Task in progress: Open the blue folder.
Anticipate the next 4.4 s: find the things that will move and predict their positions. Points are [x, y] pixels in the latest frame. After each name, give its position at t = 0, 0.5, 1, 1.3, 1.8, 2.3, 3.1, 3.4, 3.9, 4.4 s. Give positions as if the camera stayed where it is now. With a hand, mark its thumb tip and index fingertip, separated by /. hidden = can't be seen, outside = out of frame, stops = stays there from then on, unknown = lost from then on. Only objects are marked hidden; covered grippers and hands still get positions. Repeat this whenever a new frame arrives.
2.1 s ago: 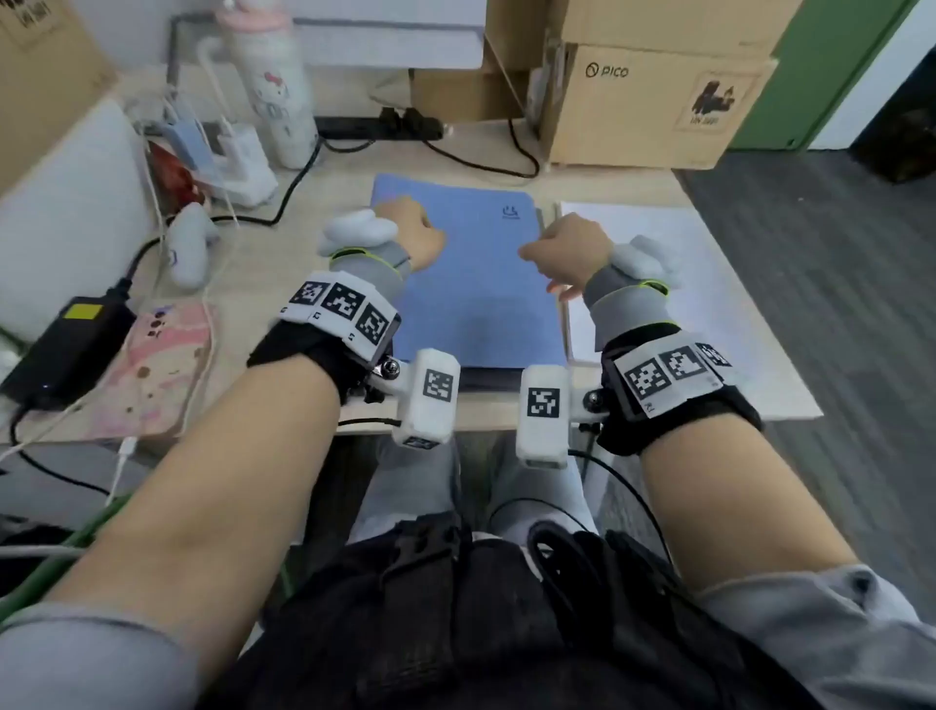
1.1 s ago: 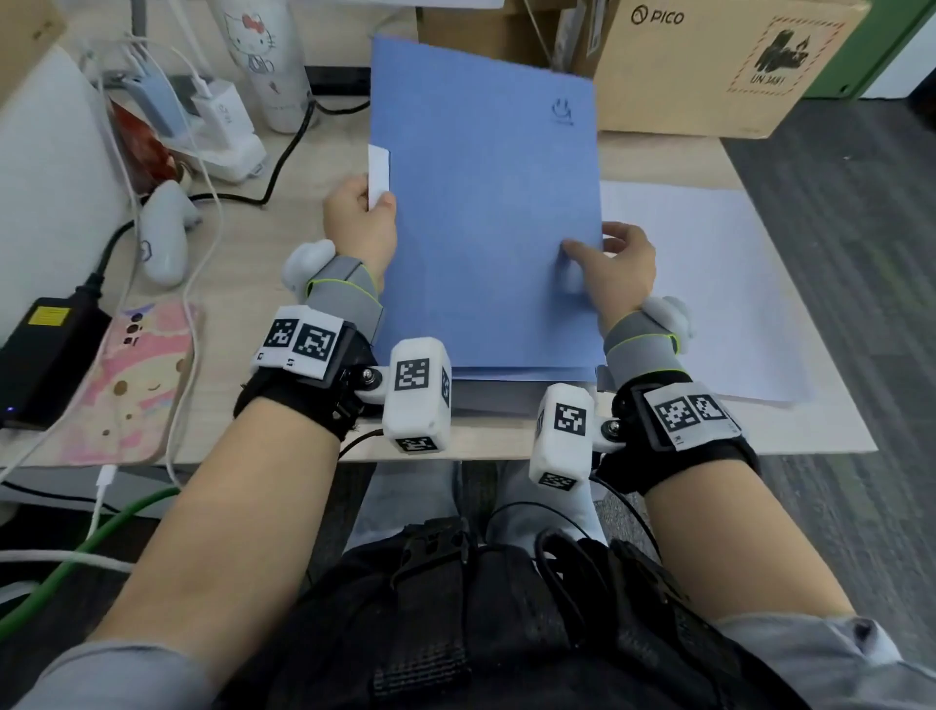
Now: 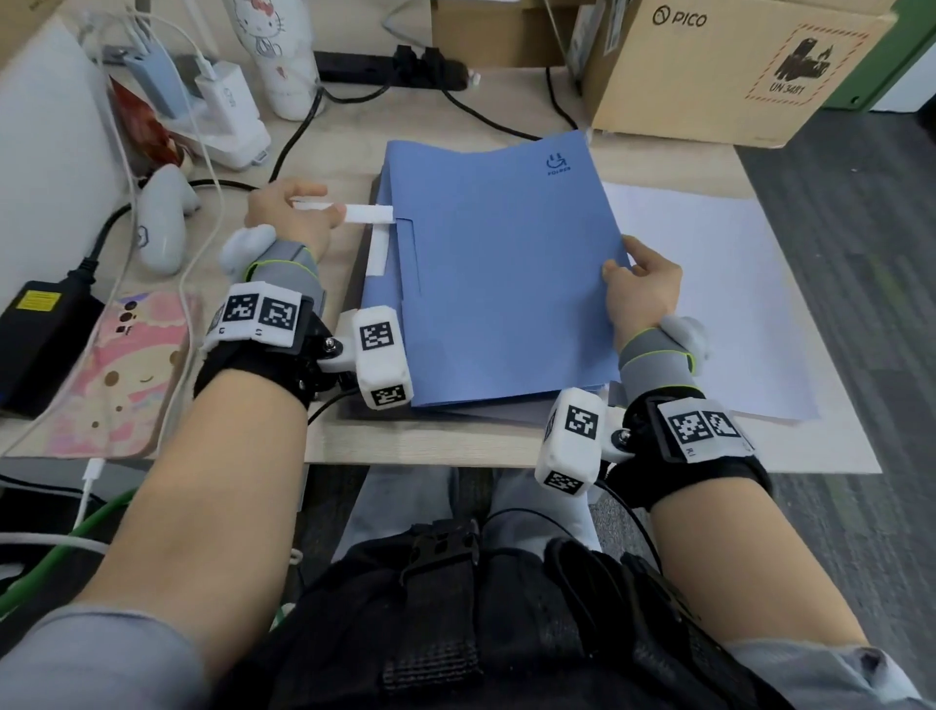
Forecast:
blue folder with white clip: [506, 271] [554, 269] [566, 285] [570, 276] [532, 262] [463, 270] [467, 280] [470, 277] stops
left hand: [348, 204]/[333, 189] [419, 229]/[424, 207] [478, 281]/[463, 275] [464, 272]/[470, 262] [495, 209]/[504, 233] [224, 132]/[240, 110] [325, 263]/[292, 248] [426, 269]/[407, 232] [436, 272]/[439, 228] [435, 273]/[443, 229]
right hand: [611, 271]/[604, 243] [652, 280]/[660, 251] [645, 289]/[635, 297] [735, 260]/[679, 241] [554, 193]/[519, 183] [355, 251]/[386, 218] [393, 270]/[404, 248] [465, 241]/[460, 228] [489, 278]/[485, 241] [465, 281]/[468, 236]

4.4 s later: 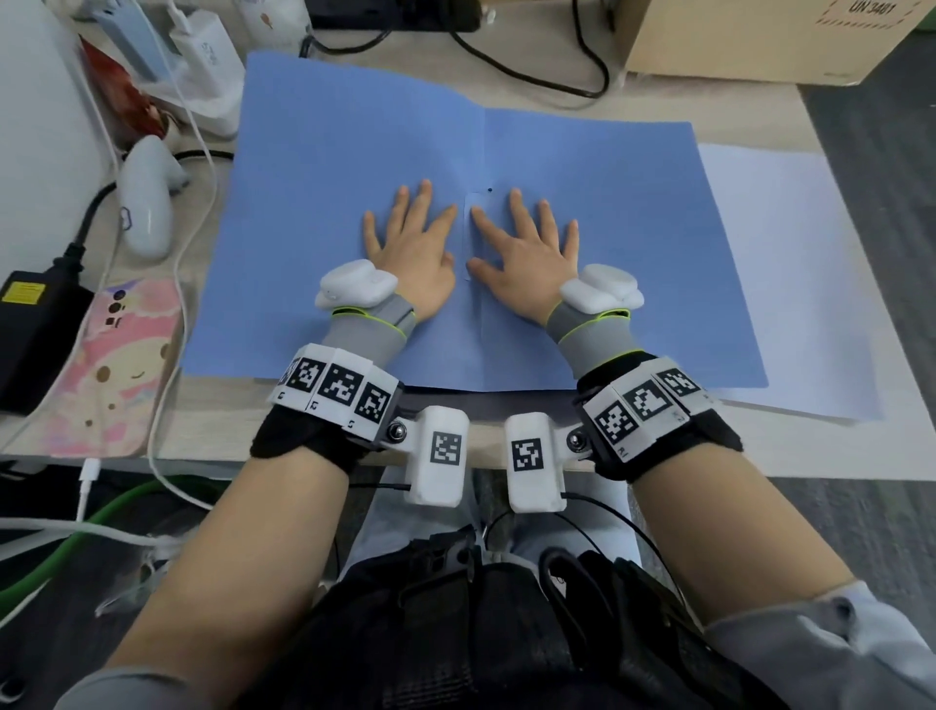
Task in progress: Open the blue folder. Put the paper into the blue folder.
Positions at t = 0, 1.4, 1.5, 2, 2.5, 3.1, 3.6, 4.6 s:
blue folder with white clip: [480, 246] [461, 239] stops
white paper sheets: [790, 278] [780, 263] [789, 257] [795, 237] [791, 233] [787, 225] [841, 169] [718, 129]
left hand: [439, 251]/[448, 200] [717, 303]/[732, 296] [736, 292]/[738, 292] [818, 266]/[821, 284] [798, 270]/[792, 264] [786, 267]/[801, 277] [698, 208]/[712, 226] [578, 126]/[582, 137]
right hand: [473, 260]/[476, 207] [807, 310]/[854, 289] [833, 294]/[856, 274] [821, 272]/[815, 272] [816, 273]/[822, 268] [794, 302]/[799, 285] outside [760, 179]/[754, 223]

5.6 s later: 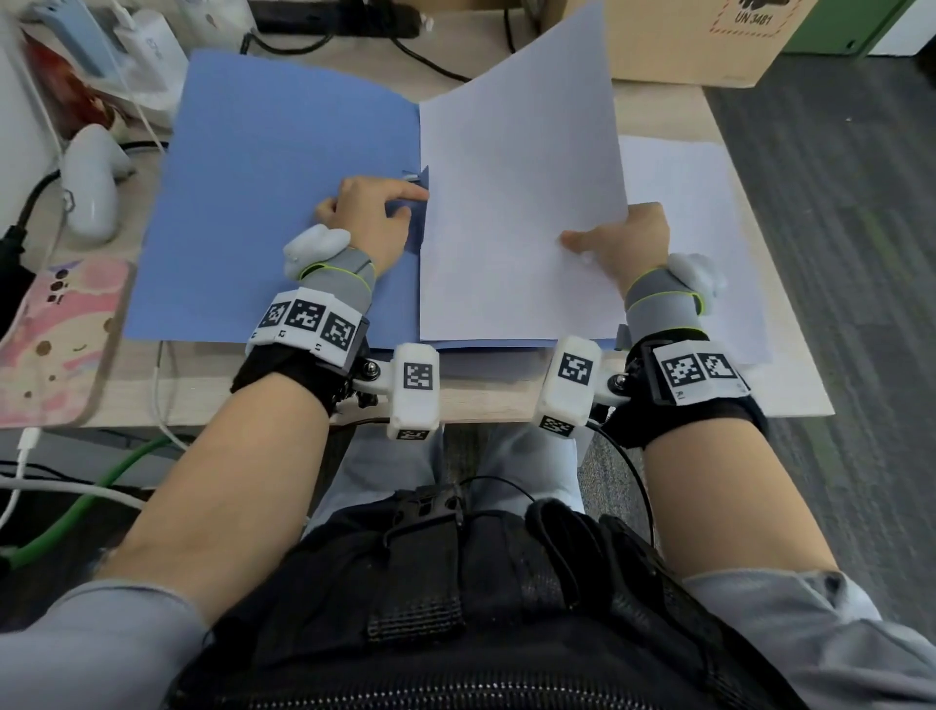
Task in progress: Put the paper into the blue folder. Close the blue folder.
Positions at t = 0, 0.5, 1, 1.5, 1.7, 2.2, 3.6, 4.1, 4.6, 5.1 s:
blue folder with white clip: [409, 227] [415, 226] [417, 231] [417, 230] [410, 232] [386, 226] [528, 227] [516, 216] [490, 192] [477, 174]
white paper sheets: [519, 205] [516, 218] [515, 218] [521, 226] [521, 226] [521, 226] hidden hidden hidden hidden
left hand: [397, 202]/[424, 187] [387, 234]/[437, 222] [372, 239]/[423, 222] [185, 212]/[176, 185] [122, 189]/[144, 146] [158, 91]/[166, 26] [471, 239]/[464, 203] [431, 226]/[440, 200] [381, 199]/[390, 191] [300, 108]/[319, 126]
right hand: [549, 235]/[591, 230] [554, 239]/[610, 197] [445, 261]/[432, 220] [381, 263]/[417, 226] [368, 259]/[416, 226] [387, 212]/[429, 203] [629, 276]/[645, 261] [609, 266]/[636, 268] [555, 195]/[571, 174] [550, 192]/[564, 170]

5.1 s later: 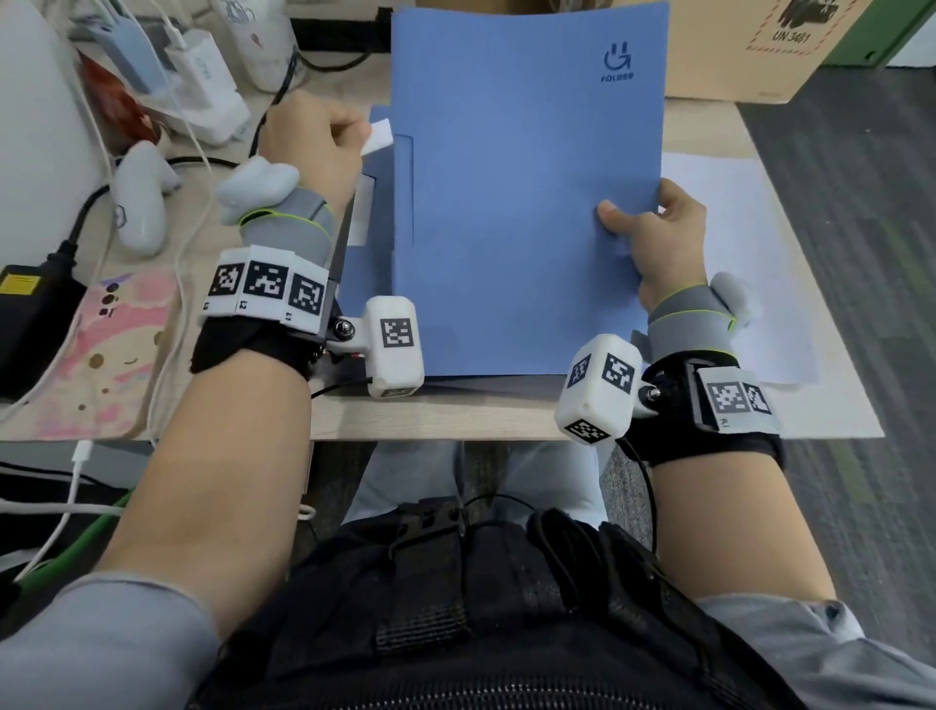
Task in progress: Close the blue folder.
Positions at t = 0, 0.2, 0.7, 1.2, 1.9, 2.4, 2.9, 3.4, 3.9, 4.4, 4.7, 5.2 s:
blue folder with white clip: [524, 193] [520, 199] [529, 192] [518, 194] [506, 253] [533, 199] [523, 246] [492, 275] [391, 297] stops
blue folder with white clip: [373, 256] [373, 256] [373, 256] [368, 256] [362, 255] [396, 125] [338, 34] [366, 79] [516, 149] [542, 202] [545, 223] [561, 257]
left hand: [353, 128]/[371, 146] [353, 118]/[366, 141] [375, 144]/[377, 150] [378, 159]/[416, 165] [377, 226]/[370, 225] [387, 150]/[373, 165] outside/[272, 6] [311, 6]/[304, 41] [414, 135]/[408, 155] [431, 195]/[433, 205] [418, 210]/[423, 226] [349, 172]/[345, 162]
right hand: [598, 211]/[613, 190] [593, 215]/[606, 189] [598, 213]/[612, 190] [590, 214]/[605, 197] [578, 255]/[581, 235] [617, 234]/[624, 216] [595, 249]/[598, 231] [574, 208]/[583, 216] [637, 175]/[629, 203] [644, 242]/[664, 257] [648, 258]/[662, 271] [654, 271]/[665, 280]

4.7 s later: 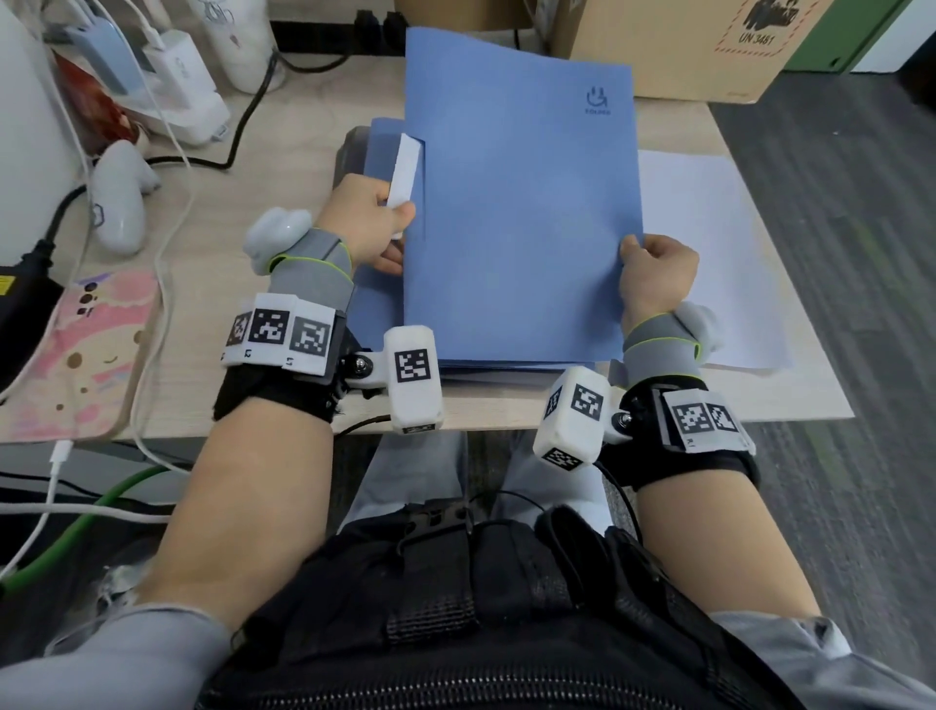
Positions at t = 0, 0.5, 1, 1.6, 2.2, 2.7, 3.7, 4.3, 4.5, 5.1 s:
blue folder with white clip: [521, 208] [534, 243] [548, 249] [568, 237] [522, 220] [445, 247] [456, 249] [455, 242] stops
left hand: [400, 205]/[406, 220] [330, 169]/[326, 160] [455, 229]/[460, 226] [458, 244]/[439, 241] [494, 155]/[488, 191] [226, 130]/[247, 132] [267, 234]/[263, 207] [410, 245]/[419, 207] stops
right hand: [626, 249]/[639, 261] [632, 262]/[642, 270] [648, 252]/[631, 264] [719, 223]/[668, 227] [538, 146]/[514, 149] [330, 206]/[362, 155] [394, 212]/[392, 204] [516, 258]/[480, 225] [492, 253]/[472, 223] [448, 253]/[438, 218]

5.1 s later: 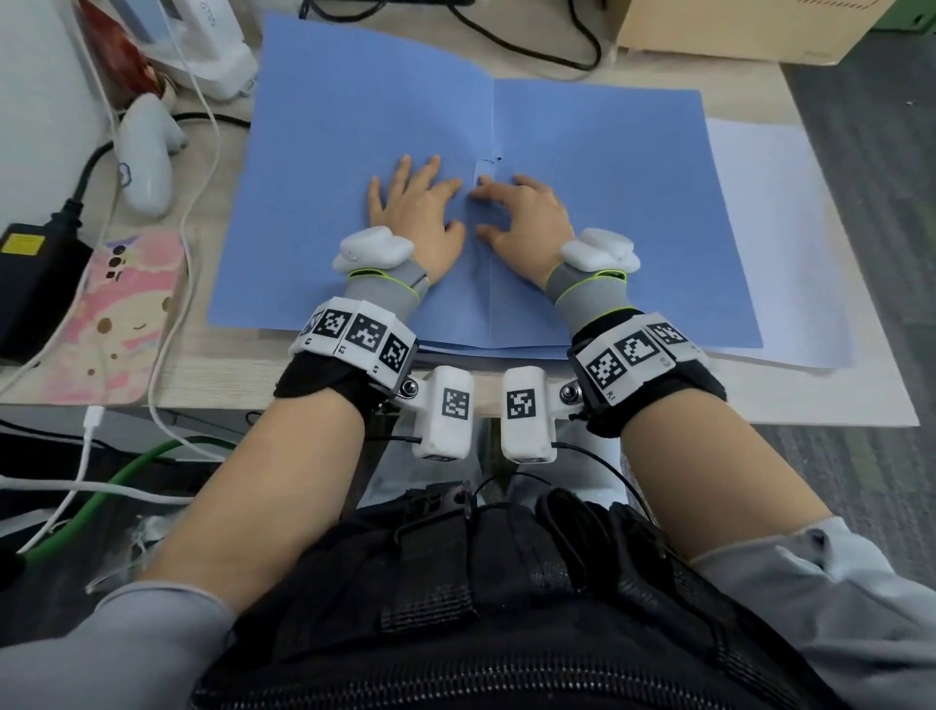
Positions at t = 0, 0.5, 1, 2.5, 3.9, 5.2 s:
white paper sheets: [775, 237] [775, 237] [766, 224] [774, 215] [780, 221] [901, 124]
left hand: [447, 221]/[455, 178] [565, 184]/[575, 159] [721, 254]/[739, 245] [786, 246]/[783, 265] [802, 271]/[793, 266] [711, 112]/[676, 132]
right hand: [483, 227]/[473, 189] [640, 205]/[617, 187] [784, 291]/[823, 273] [785, 258]/[798, 247] [825, 273]/[824, 251] outside

